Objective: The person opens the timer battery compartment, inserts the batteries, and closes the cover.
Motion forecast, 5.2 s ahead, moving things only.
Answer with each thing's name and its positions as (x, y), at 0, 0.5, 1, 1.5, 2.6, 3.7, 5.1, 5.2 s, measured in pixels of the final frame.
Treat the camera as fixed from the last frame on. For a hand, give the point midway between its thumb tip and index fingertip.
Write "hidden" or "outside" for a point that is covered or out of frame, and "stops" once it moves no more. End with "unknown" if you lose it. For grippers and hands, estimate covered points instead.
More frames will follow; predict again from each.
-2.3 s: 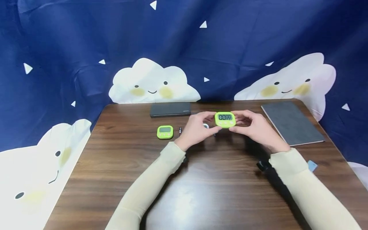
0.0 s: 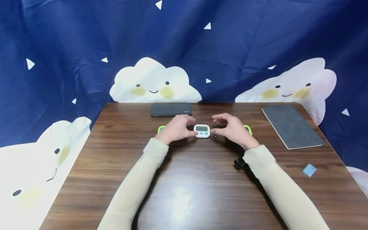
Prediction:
white digital timer: (202, 131) (202, 131) (202, 131) (199, 115) (196, 107) stops
left hand: (200, 126) (201, 132) (201, 132) (197, 116) (193, 108) stops
right hand: (216, 123) (210, 130) (210, 131) (208, 116) (208, 108) stops

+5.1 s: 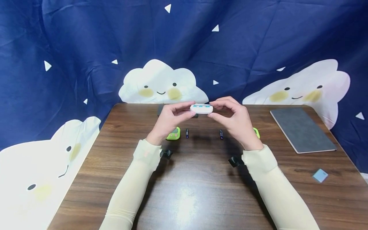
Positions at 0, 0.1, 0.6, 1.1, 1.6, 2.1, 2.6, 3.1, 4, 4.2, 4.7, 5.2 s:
white digital timer: (202, 109) (202, 109) (203, 107) (206, 107) (206, 111) (204, 111) (203, 111) (204, 111) (199, 105) (202, 109) (206, 117) (206, 117)
white battery cover: hidden hidden hidden (206, 116) (206, 118) (204, 116) (203, 117) (204, 115) (205, 105) (208, 109) (213, 117) (214, 116)
left hand: (199, 108) (199, 108) (200, 107) (204, 109) (205, 111) (203, 111) (202, 111) (202, 111) (201, 108) (203, 112) (208, 118) (208, 119)

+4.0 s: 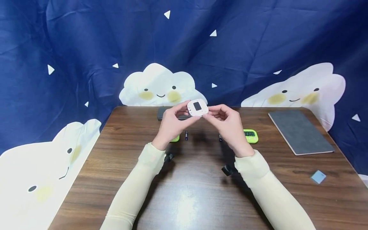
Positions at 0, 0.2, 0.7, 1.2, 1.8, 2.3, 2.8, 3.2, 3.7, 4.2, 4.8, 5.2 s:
white digital timer: (198, 107) (200, 111) (205, 118) (205, 119) (203, 117) (202, 115) (202, 115) (202, 115) (201, 114) stops
white battery cover: (204, 107) (206, 111) (211, 118) (212, 118) (215, 112) (223, 137) (222, 153) stops
small dark blue battery: (220, 137) (220, 137) (220, 137) (220, 137) (220, 137) (220, 137) (220, 137) (220, 137) (220, 137) (219, 135) (219, 135) (215, 119)
left hand: (200, 110) (201, 114) (206, 120) (207, 120) (204, 118) (202, 116) (203, 116) (203, 116) (202, 115) stops
right hand: (210, 112) (213, 110) (215, 115) (215, 115) (218, 110) (227, 134) (227, 152) (227, 152) (226, 137) (223, 135) (222, 136) (219, 121)

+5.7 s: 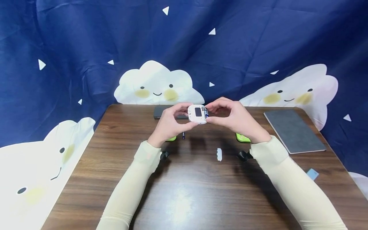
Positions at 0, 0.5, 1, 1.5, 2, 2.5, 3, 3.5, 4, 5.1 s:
right hand: (210, 114) (208, 116) (212, 112) (211, 114) (209, 114) (209, 115) (210, 115) (214, 114) (223, 143) (224, 156)

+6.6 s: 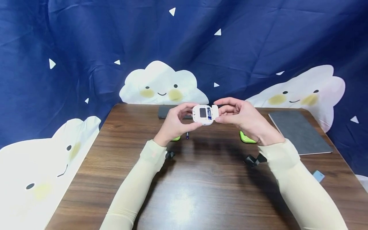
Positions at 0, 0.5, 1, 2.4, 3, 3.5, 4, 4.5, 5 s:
white digital timer: (202, 114) (203, 115) (204, 115) (205, 115) (205, 115) (206, 115) (206, 114) (211, 113) (211, 115)
right hand: (219, 113) (217, 113) (216, 114) (220, 113) (220, 111) (212, 120) (215, 117) (223, 112) (222, 117)

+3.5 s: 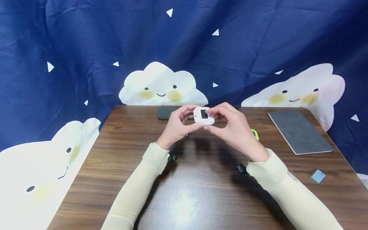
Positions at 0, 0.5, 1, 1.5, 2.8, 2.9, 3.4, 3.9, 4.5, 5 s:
white digital timer: (204, 116) (204, 114) (210, 114) (210, 115) (216, 133) stops
left hand: (205, 116) (204, 113) (208, 114) (209, 116) (214, 138) (214, 139) (213, 137) (175, 124) (171, 135) (172, 135)
right hand: (211, 121) (213, 117) (222, 112) (221, 117) (224, 135) (223, 136) (224, 135) (195, 125) (181, 133) (181, 133)

